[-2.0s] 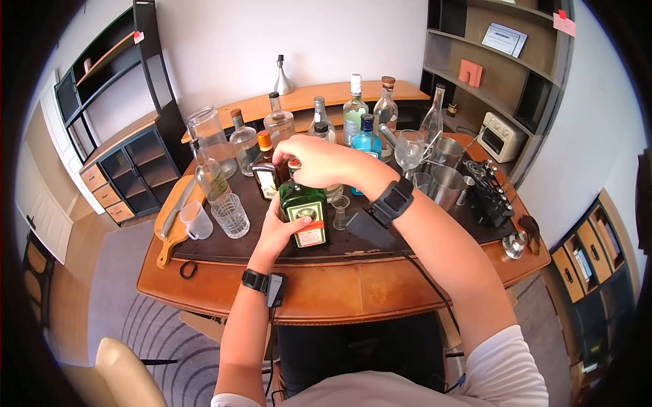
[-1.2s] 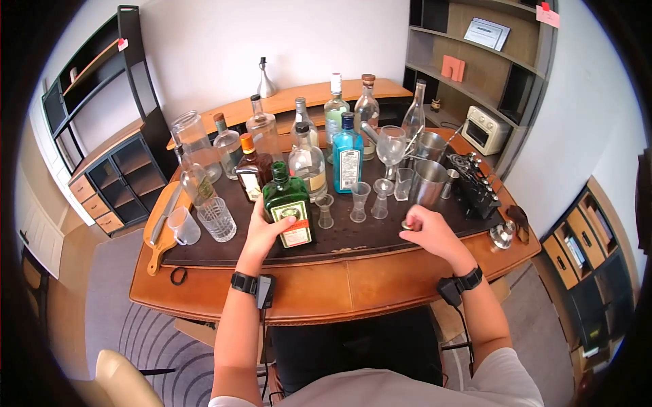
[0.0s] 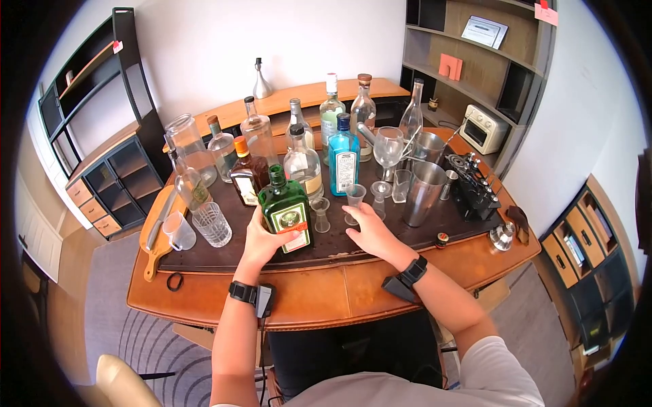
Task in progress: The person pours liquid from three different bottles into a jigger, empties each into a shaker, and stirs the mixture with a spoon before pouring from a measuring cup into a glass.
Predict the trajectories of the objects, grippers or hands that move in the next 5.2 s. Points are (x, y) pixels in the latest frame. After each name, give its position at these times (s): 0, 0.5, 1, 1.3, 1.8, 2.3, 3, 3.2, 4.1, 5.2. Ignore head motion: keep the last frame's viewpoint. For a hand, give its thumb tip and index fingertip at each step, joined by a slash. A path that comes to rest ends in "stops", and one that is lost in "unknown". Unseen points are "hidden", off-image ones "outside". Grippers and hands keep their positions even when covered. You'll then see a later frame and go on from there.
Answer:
green Jägermeister bottle: (286, 213) (279, 207) (277, 208) (275, 209) (273, 210) (272, 210) (270, 210) (270, 210) (282, 206) (281, 205)
clear plastic jigger: (354, 203) (332, 224) (336, 228) (337, 230) (336, 231) (335, 232) (335, 233) (335, 233) (346, 220) (428, 155)
left hand: (297, 233)/(279, 201) (278, 220)/(259, 198) (266, 222)/(264, 199) (261, 222)/(266, 200) (257, 223)/(268, 202) (254, 223)/(268, 203) (258, 221)/(266, 203) (257, 221)/(266, 203) (283, 223)/(261, 200) (283, 224)/(258, 202)
right hand: (349, 230)/(343, 208) (338, 249)/(328, 245) (338, 250)/(328, 245) (339, 253)/(330, 248) (338, 254)/(331, 249) (339, 256)/(332, 252) (339, 257)/(332, 253) (339, 257)/(332, 252) (345, 245)/(337, 238) (439, 164)/(433, 146)

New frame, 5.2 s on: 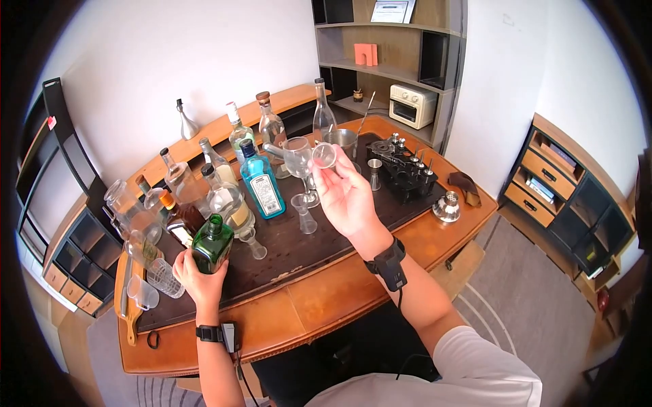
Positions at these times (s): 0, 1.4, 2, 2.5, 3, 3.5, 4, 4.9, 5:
clear plastic jigger: (325, 158) (269, 255) stops
left hand: (221, 262)/(191, 248) (205, 265)/(199, 246) (199, 269)/(200, 247) stops
right hand: (338, 163)/(331, 146) (281, 273)/(274, 271) stops

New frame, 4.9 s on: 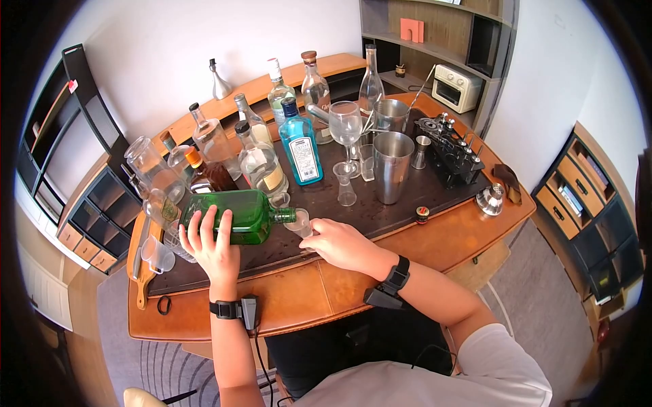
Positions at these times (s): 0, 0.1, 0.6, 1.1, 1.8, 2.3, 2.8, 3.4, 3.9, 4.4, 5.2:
green Jägermeister bottle: (232, 217) (232, 217) (241, 216) (231, 207) stops
clear plastic jigger: (303, 227) (303, 227) (303, 225) (307, 223) (337, 180) (368, 154) (404, 115) (398, 124) (399, 121) (399, 123) (393, 136)
left hand: (220, 233)/(226, 211) (220, 234)/(226, 211) (232, 230)/(226, 208) (238, 227)/(208, 210) stops
right hand: (317, 248)/(306, 247) (315, 249)/(306, 247) (315, 249)/(306, 245) (318, 245)/(310, 241) (337, 205)/(327, 200) (357, 164)/(347, 148) (424, 123)/(408, 114) (417, 130)/(396, 122) (413, 130)/(400, 122) (414, 134)/(398, 123) (428, 137)/(416, 131)

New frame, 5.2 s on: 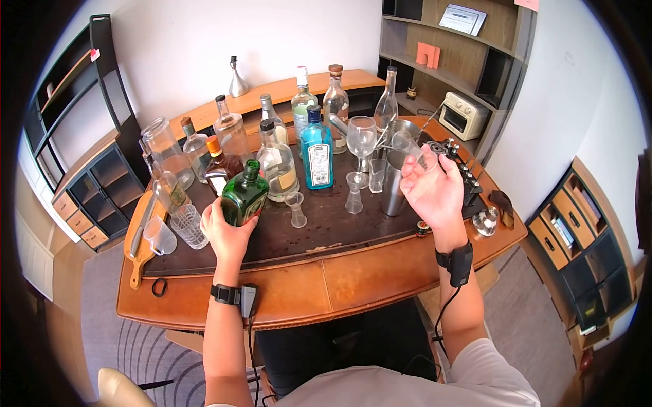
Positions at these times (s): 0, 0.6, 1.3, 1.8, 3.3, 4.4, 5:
green Jägermeister bottle: (244, 195) (245, 196) (249, 195) (254, 198) (259, 198) (259, 200) (260, 204)
small bottle cap with orange top: (422, 227) (422, 227) (377, 218) (320, 206) (252, 167) (254, 168) (251, 172)
clear plastic jigger: (410, 152) (329, 197) (325, 202) stops
left hand: (251, 218)/(221, 198) (251, 219)/(222, 197) (256, 220)/(226, 199) (264, 221)/(236, 199) stops
right hand: (438, 157)/(428, 150) (315, 230)/(319, 202) (407, 229)/(414, 212) (328, 211)/(320, 202) (251, 176)/(259, 167) (249, 179)/(261, 168) (242, 184)/(250, 172)

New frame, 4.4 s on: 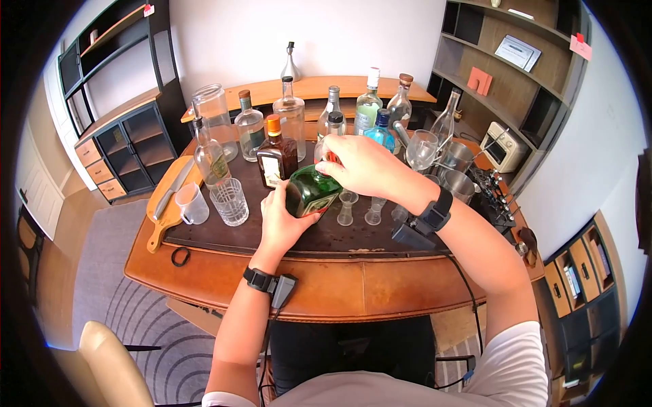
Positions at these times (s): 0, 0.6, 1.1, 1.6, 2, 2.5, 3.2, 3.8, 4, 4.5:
green Jägermeister bottle: (312, 190) (312, 194) (308, 192) (261, 140) (227, 119) (240, 143) (244, 153) stops
small bottle cap with orange top: (331, 158) (321, 161) (315, 164) (216, 82) (210, 73) (230, 110) (233, 117) stops
small clear plastic jigger: (346, 208) (346, 208) (346, 208) (346, 208) (346, 208) (346, 208) (346, 208) (344, 208) (343, 200) (355, 197)
left hand: (315, 216)/(292, 182) (314, 216)/(290, 183) (320, 209)/(289, 179) (263, 138)/(231, 122) (235, 109)/(205, 103) (247, 136)/(222, 136) (247, 146)/(219, 139) (347, 217)/(336, 205) (348, 209)/(341, 198) (343, 200)/(351, 185)
right hand: (320, 167)/(332, 159) (311, 171)/(321, 160) (374, 242)/(372, 225) (390, 246)/(388, 231) (391, 243)/(392, 223) (392, 243)/(392, 222) (390, 244)/(391, 227) (391, 241)/(391, 235) stops

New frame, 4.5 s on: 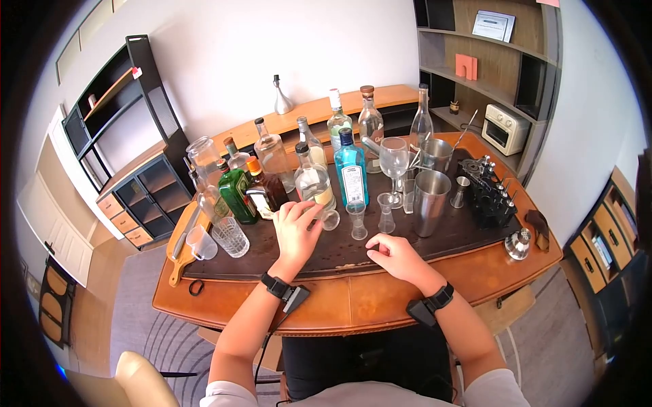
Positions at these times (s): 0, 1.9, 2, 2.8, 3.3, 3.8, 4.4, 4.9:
clear plastic jigger: (358, 221) (358, 221) (358, 221) (358, 215) (364, 212) (365, 180) (418, 152) (420, 145)
left hand: (318, 222)/(319, 207) (330, 229)/(320, 223) (329, 231)/(320, 224) (364, 224)/(356, 218) (366, 213)/(361, 198) (361, 189)/(358, 178) (405, 158)/(416, 142) (406, 153)/(420, 134)

